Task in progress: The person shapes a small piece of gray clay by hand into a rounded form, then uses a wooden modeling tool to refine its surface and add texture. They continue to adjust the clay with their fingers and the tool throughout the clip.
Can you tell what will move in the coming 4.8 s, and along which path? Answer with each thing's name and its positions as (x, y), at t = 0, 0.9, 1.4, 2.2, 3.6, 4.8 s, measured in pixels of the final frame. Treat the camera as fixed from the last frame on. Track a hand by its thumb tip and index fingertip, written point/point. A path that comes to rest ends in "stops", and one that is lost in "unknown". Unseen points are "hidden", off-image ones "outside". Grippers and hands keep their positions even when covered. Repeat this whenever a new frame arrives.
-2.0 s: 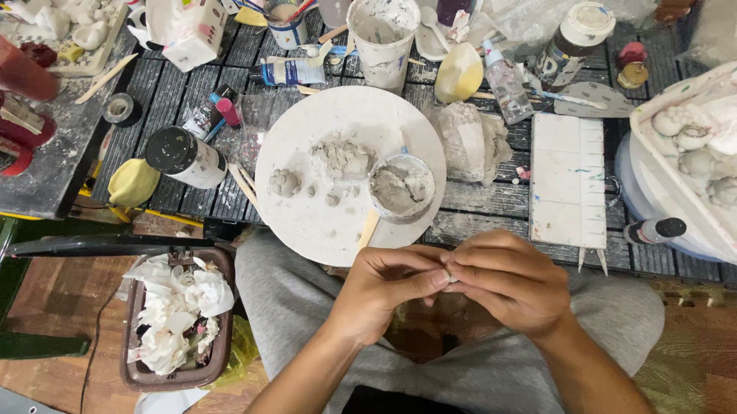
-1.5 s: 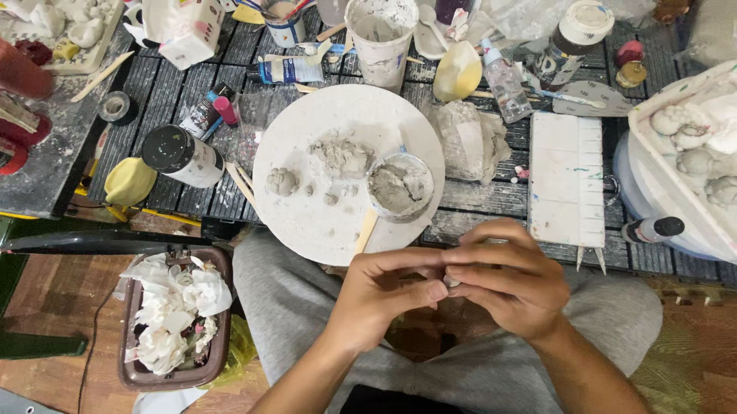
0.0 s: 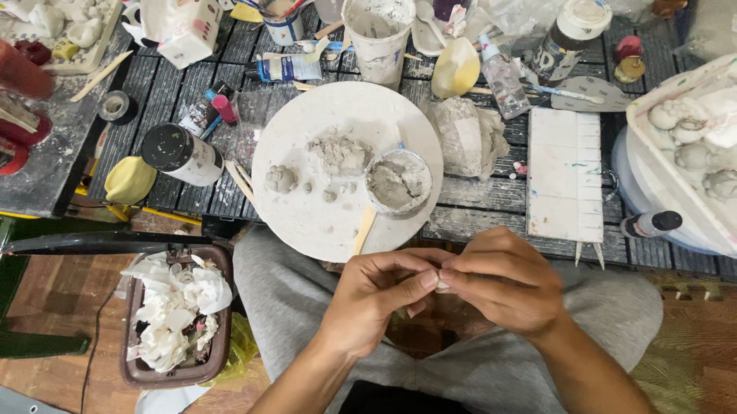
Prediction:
small gray clay piece: (442, 284) (464, 302) (454, 284) (447, 275) (440, 282) (417, 271)
lumpy gray clay figurine: (280, 178) (280, 178) (280, 178) (280, 178) (280, 178) (256, 187)
left hand: (430, 276)/(436, 275) (460, 310)/(457, 292) (442, 287)/(442, 269) (437, 279)/(441, 268) (434, 289)/(434, 272) (280, 198)/(254, 166)
right hand: (437, 288)/(445, 274) (466, 315)/(471, 297) (457, 292)/(464, 277) (456, 281)/(465, 266) (447, 288)/(435, 275) (429, 274)/(415, 259)

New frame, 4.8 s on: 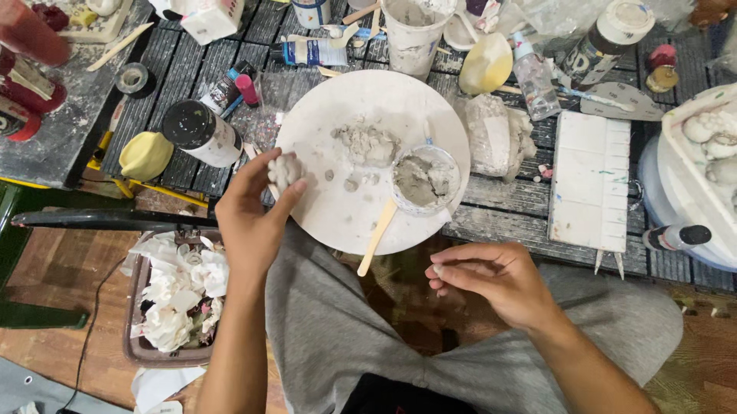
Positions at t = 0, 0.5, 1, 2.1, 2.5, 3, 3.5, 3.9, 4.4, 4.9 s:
small gray clay piece: (438, 269) (468, 280) (452, 289) (446, 289) (450, 290) hidden hidden hidden hidden hidden
lumpy gray clay figurine: (284, 173) (395, 261) (435, 278) (433, 273) (435, 272) (432, 270) (437, 273) (444, 277) (448, 282) (450, 282)
left hand: (304, 185)/(280, 150) (380, 272)/(393, 236) (420, 294)/(428, 257) (427, 292)/(429, 259) (423, 288)/(428, 258) (429, 294)/(430, 256) (433, 292)/(435, 258) (438, 298)/(440, 264) stops
right hand: (449, 273)/(435, 257) (467, 282)/(466, 266) (456, 300)/(464, 276) (446, 303)/(457, 280) (448, 305)/(461, 278) (443, 302)/(449, 274) (444, 305)/(451, 281) (442, 310)/(457, 285) (447, 321)/(454, 305) (444, 310)/(454, 301)

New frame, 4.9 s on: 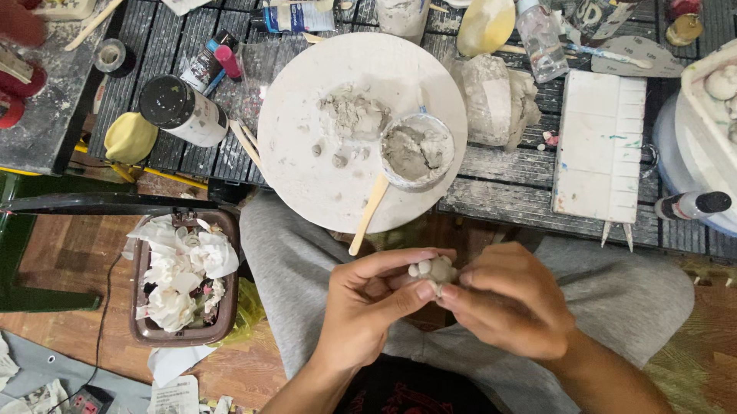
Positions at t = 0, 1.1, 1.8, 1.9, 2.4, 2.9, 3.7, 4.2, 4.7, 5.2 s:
lumpy gray clay figurine: (434, 273) (452, 290) (444, 293) (445, 297) (451, 323) (451, 300) (436, 274) (440, 283) (442, 285) (396, 284)
left hand: (425, 289)/(431, 253) (434, 288)/(455, 265) (437, 320)/(440, 280) (437, 325)/(440, 287) (445, 353)/(448, 318) (437, 315)/(448, 275) (421, 279)/(435, 246) (420, 296)/(433, 259) (422, 296)/(433, 260) (370, 280)/(389, 262)
right hand: (435, 297)/(443, 289) (466, 317)/(476, 291) (468, 335)/(481, 283) (461, 332)/(480, 281) (470, 351)/(490, 306) (478, 326)/(483, 281) (452, 302)/(458, 275) (452, 302)/(464, 291) (458, 308)/(467, 291) (424, 296)/(430, 282)

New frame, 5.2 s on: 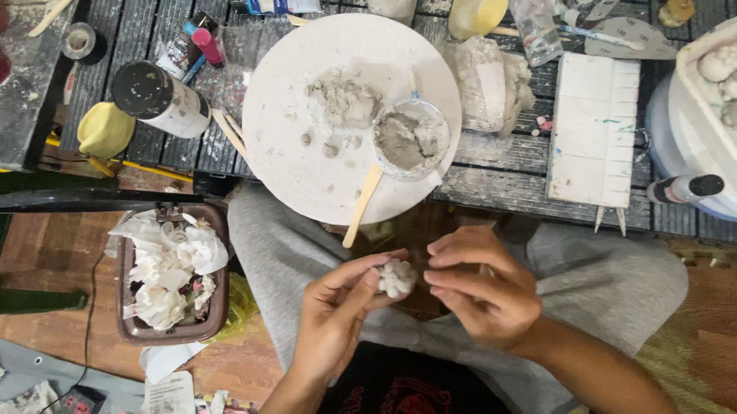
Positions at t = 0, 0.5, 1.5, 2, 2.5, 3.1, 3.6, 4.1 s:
lumpy gray clay figurine: (396, 278) (320, 290) (371, 228) (373, 229) (374, 233) (371, 225) hidden hidden
wooden modeling knife: (363, 206) (363, 203) hidden hidden hidden outside outside outside
left hand: (369, 275)/(388, 256) (325, 307)/(317, 266) (375, 248)/(372, 205) (376, 248)/(372, 208) (375, 249)/(373, 210) (372, 241)/(368, 199) unknown
right hand: (426, 291)/(432, 277) (389, 241)/(351, 213) unknown

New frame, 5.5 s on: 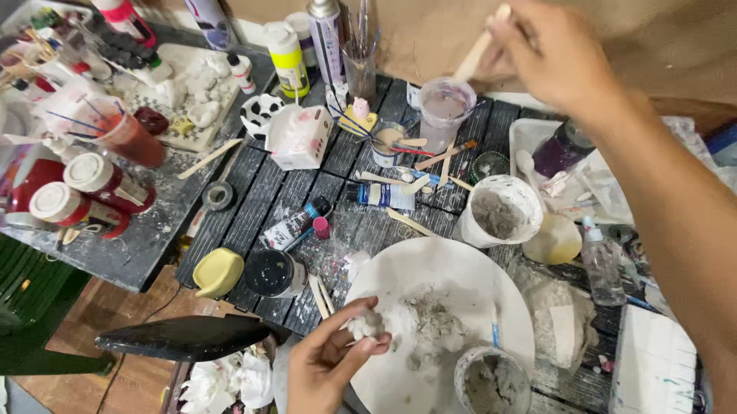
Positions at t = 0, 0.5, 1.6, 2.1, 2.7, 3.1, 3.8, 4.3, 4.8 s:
lumpy gray clay figurine: (365, 325) (425, 408) outside outside outside outside outside outside outside
wooden modeling knife: (479, 49) (709, 215) outside outside outside outside outside outside outside
left hand: (367, 345)/(365, 310) outside/(433, 389) outside outside outside outside outside outside outside
right hand: (486, 38)/(486, 44) (664, 226)/(679, 234) outside outside outside outside outside outside outside

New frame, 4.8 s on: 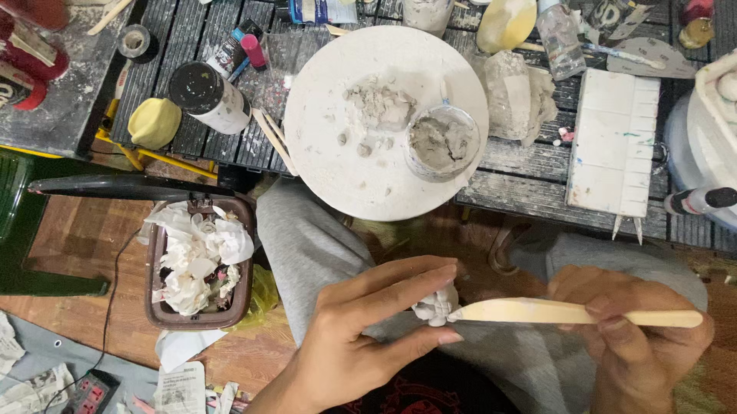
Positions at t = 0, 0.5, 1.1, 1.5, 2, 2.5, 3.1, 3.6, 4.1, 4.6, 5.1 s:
lumpy gray clay figurine: (435, 302) (440, 313) (445, 321) (444, 320) (441, 312) (442, 314) (442, 317) (443, 318) (442, 318) (436, 282) (441, 275)
wooden modeling knife: (575, 313) (577, 314) (577, 312) (583, 318) (583, 313) (580, 316) (590, 315) (590, 328) (588, 329) (590, 341) (551, 334)
left hand: (447, 339)/(446, 272) (449, 349)/(452, 287) (455, 361)/(457, 294) (455, 356)/(458, 292) (452, 349)/(458, 283) (452, 351)/(458, 286) (454, 355)/(452, 282) (456, 354)/(451, 282) (458, 352)/(453, 282) (449, 323)/(440, 264) (442, 303)/(437, 249)
right hand: (608, 313)/(593, 309) (609, 310)/(590, 301) (614, 305)/(593, 302) (622, 310)/(601, 309) (616, 307)/(600, 302) (614, 312)/(592, 310) (626, 309)/(608, 306) (619, 328)/(608, 318) (623, 324)/(610, 317) (599, 353)/(603, 337) (575, 345)/(576, 332)

